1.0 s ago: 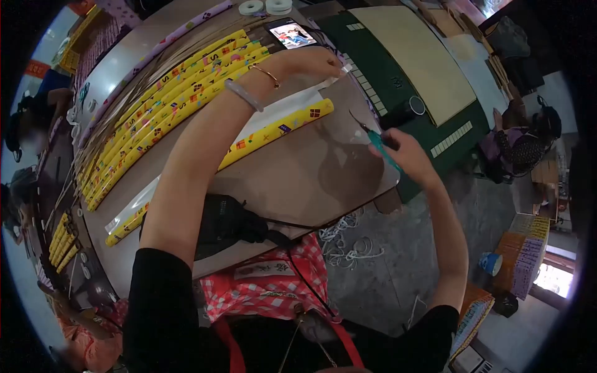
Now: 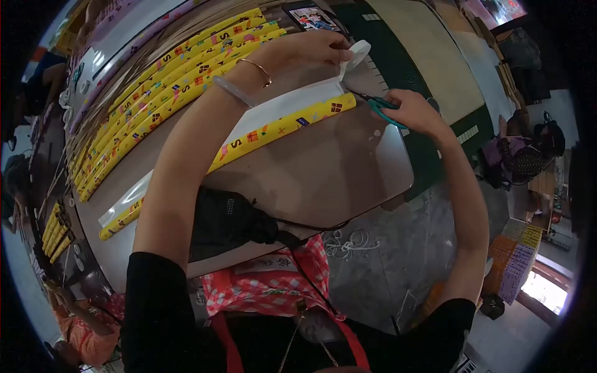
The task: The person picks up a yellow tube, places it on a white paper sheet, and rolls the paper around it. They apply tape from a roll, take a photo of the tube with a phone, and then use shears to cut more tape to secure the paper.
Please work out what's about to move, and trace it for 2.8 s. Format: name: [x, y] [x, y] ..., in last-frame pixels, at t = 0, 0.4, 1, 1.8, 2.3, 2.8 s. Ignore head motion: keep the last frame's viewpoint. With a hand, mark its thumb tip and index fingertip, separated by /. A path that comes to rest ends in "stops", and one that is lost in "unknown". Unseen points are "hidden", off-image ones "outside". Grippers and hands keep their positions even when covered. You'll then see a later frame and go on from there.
left hand: [355, 57]/[348, 57] [354, 56]/[350, 55] [345, 59]/[342, 56] stops
right hand: [378, 112]/[391, 108] [379, 108]/[389, 98] stops

